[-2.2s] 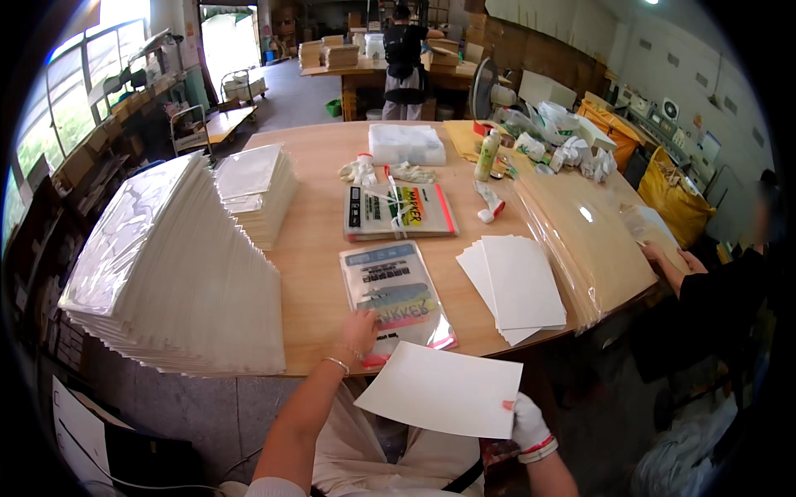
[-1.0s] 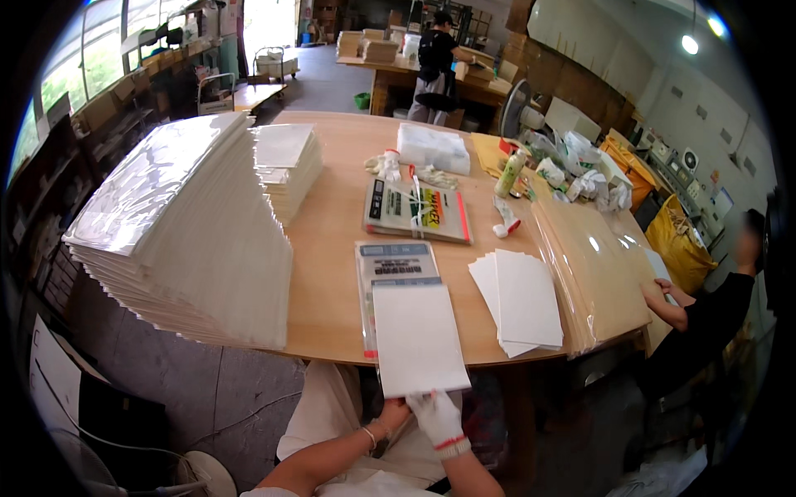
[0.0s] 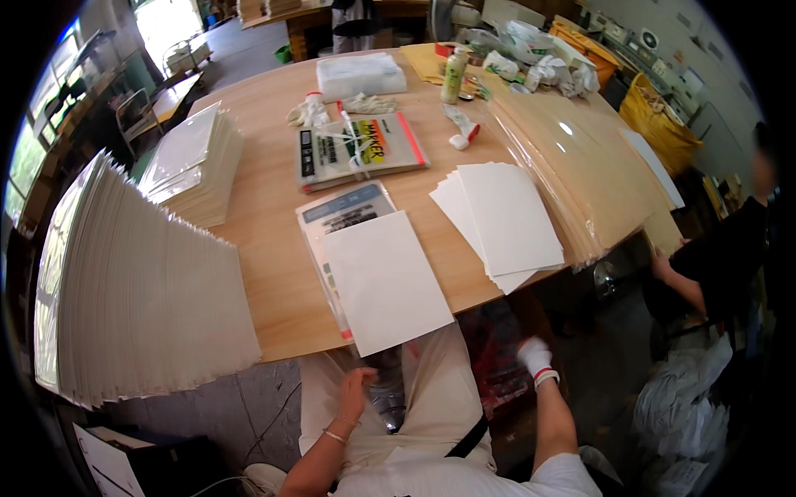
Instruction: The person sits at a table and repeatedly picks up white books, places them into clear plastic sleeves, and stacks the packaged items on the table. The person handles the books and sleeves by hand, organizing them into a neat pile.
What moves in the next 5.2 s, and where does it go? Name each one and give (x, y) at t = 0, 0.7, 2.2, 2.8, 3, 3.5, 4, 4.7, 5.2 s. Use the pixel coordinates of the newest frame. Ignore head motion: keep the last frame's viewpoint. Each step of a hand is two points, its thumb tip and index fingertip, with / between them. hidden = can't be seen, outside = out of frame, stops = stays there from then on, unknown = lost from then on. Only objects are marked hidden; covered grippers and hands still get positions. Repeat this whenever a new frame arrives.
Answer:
thin white book: (387, 281) (378, 286) (59, 267) stops
clear printed plastic sleeve: (387, 283) (378, 286) (59, 267) stops
thin white book: (511, 217) (511, 217) (509, 217) (509, 202) (526, 210) (437, 325) (433, 332) (385, 276) (382, 278)
clear printed plastic sleeve: (346, 224) (346, 224) (346, 224) (362, 252) (359, 255) (354, 250) (355, 253) (386, 273) (383, 280)
left hand: (359, 373)/(368, 370) (347, 345)/(343, 350) (186, 402)/(178, 391) (356, 305)/(353, 294) (352, 294)/(349, 292) (337, 286)/(329, 281) (374, 313)/(372, 304) (407, 351)/(409, 346) (365, 361)/(379, 359)
right hand: (521, 336)/(522, 336) (442, 314)/(449, 316) (486, 275)/(495, 263) (546, 238)/(534, 245) (540, 251)/(537, 247) (486, 359)/(478, 353) (468, 388)/(460, 384) (414, 333)/(405, 332) (382, 367)/(384, 362)

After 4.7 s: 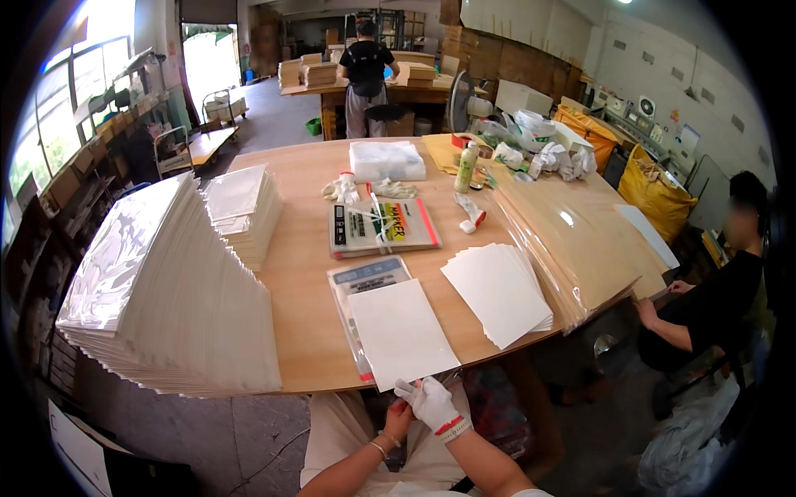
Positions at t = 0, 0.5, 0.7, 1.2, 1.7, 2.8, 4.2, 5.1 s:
thin white book: (402, 333) (399, 334) (404, 335) (400, 335) (399, 345) (127, 244) (120, 250) (120, 250)
clear printed plastic sleeve: (402, 333) (400, 334) (403, 337) (403, 333) (403, 344) (126, 244) (120, 250) (120, 250)
thin white book: (495, 294) (495, 294) (495, 294) (495, 294) (495, 294) (495, 294) (438, 394) (426, 384)
clear printed plastic sleeve: (369, 286) (369, 286) (369, 286) (369, 286) (369, 286) (369, 286) (377, 310) (385, 328)
left hand: (414, 404)/(416, 400) (375, 407)/(388, 407) (368, 408)/(386, 409) (367, 405)/(368, 397) (354, 390)/(351, 395) (66, 300)/(67, 285) (355, 338)/(355, 332) (422, 394)/(418, 381)
right hand: (423, 383)/(415, 382) (392, 408)/(395, 404) (411, 402)/(411, 399) (470, 392)/(471, 381) (449, 371)/(456, 371) (165, 299)/(164, 310) (506, 395)/(492, 389) (460, 424)/(457, 423)

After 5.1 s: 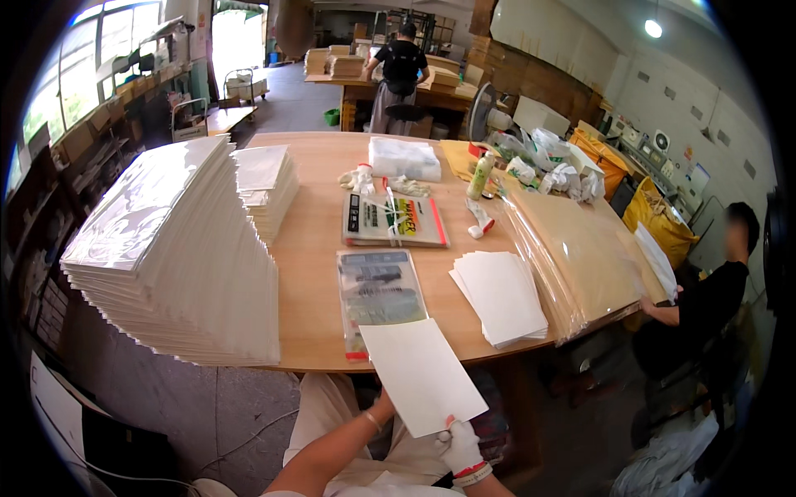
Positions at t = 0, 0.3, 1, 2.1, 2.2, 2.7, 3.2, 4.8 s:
thin white book: (422, 375) (399, 323) (391, 329) (389, 335) (391, 339) (146, 160) (139, 195) (139, 195)
clear printed plastic sleeve: (387, 317) (399, 326) (391, 331) (390, 335) (391, 339) (146, 160) (139, 195) (139, 195)
thin white book: (501, 297) (501, 297) (501, 297) (501, 297) (501, 297) (501, 297) (501, 297) (428, 368)
clear printed plastic sleeve: hidden (386, 278) (386, 278) (386, 278) (386, 278) (386, 278) (386, 278) (389, 295)
left hand: (413, 386)/(411, 374) (410, 394)/(410, 388) (353, 394)/(370, 396) (348, 372)/(351, 377) (355, 368)/(353, 369) (61, 218)/(67, 199) (85, 330)/(78, 313) (364, 323)/(363, 325)
right hand: (451, 417)/(448, 416) (429, 372)/(420, 372) (462, 377)/(458, 377) (432, 373)/(437, 372) (425, 383)/(427, 373) (208, 227)/(202, 218) (414, 339)/(415, 334) (458, 401)/(453, 403)

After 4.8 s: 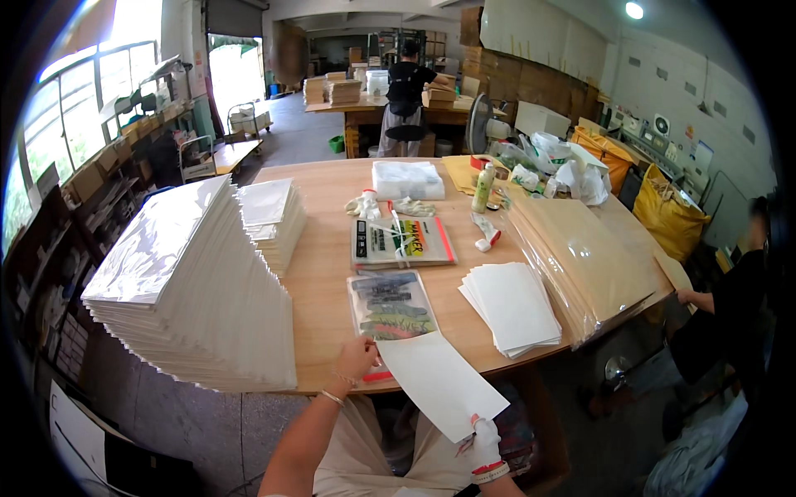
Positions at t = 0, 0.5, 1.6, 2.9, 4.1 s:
thin white book: (442, 384) (432, 383) (414, 348) (415, 358) (149, 242)
clear printed plastic sleeve: (393, 317) (417, 363) (416, 347) (417, 357) (149, 242)
left hand: (375, 345)/(374, 348) (430, 410)/(430, 399) (377, 411)/(393, 418) (371, 390)/(370, 390) (121, 373)/(125, 365)
right hand: (473, 414)/(468, 416) (453, 424)/(448, 417) (531, 399)/(534, 398) (457, 391)/(462, 387) (489, 413)/(492, 408)

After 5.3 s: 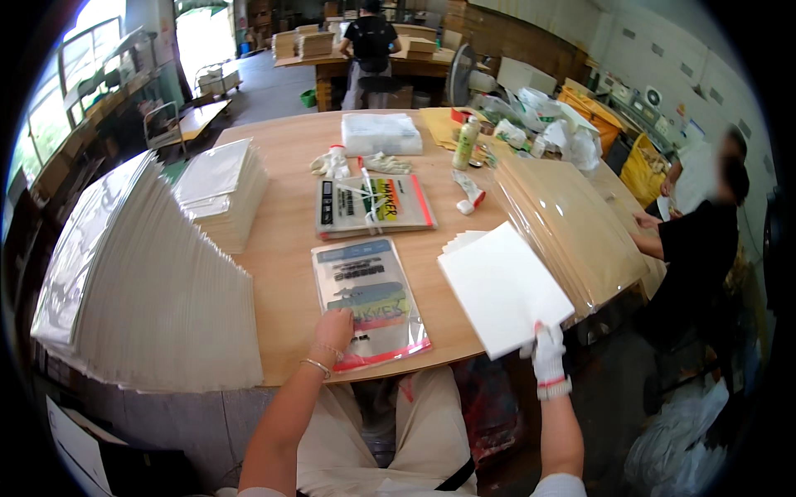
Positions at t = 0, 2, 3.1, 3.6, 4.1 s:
thin white book: (505, 288) (386, 331) (378, 331) (376, 338) (375, 346)
clear printed plastic sleeve: (368, 302) (385, 331) (376, 331) (374, 338) (373, 345)
left hand: (350, 320)/(347, 322) (399, 399)/(402, 394) (337, 404)/(342, 398) (346, 401)/(339, 397) (337, 389)/(339, 394)
right hand: (537, 324)/(532, 319) (423, 383)/(414, 378) (504, 429)/(504, 425) (437, 377)/(440, 378) (425, 385)/(427, 381)

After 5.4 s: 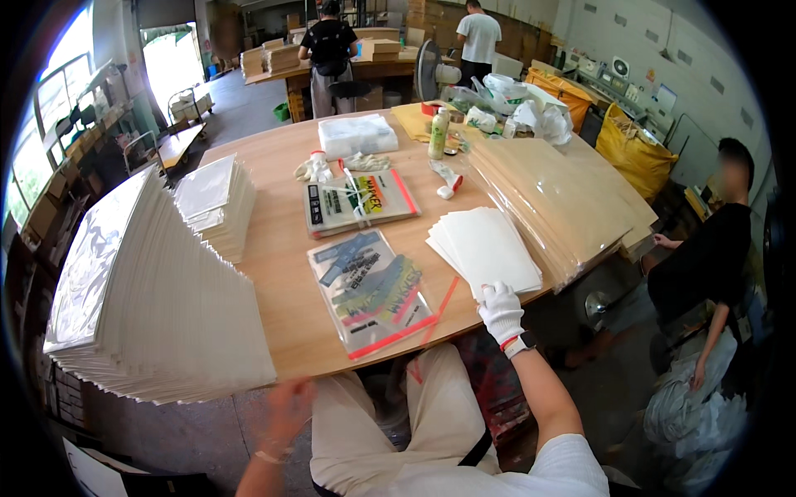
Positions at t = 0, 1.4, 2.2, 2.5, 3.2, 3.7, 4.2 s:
thin white book: (493, 252) (422, 345) (393, 324) (385, 310) (383, 316) (380, 321) (380, 330)
clear printed plastic sleeve: (376, 291) (357, 285) (392, 322) (385, 314) (383, 319) (380, 321) (380, 330)
left hand: (307, 388)/(305, 381) (337, 329)/(334, 330) (413, 380)/(415, 377) (374, 379)/(381, 376) (356, 393)/(357, 388) (358, 377)/(351, 380) (346, 368)/(343, 364)
right hand: (483, 301)/(488, 293) (478, 370)/(468, 365) (422, 371)/(415, 368) (411, 372)/(406, 373) (506, 388)/(510, 385) (440, 347)/(442, 348) (424, 365)/(423, 351)

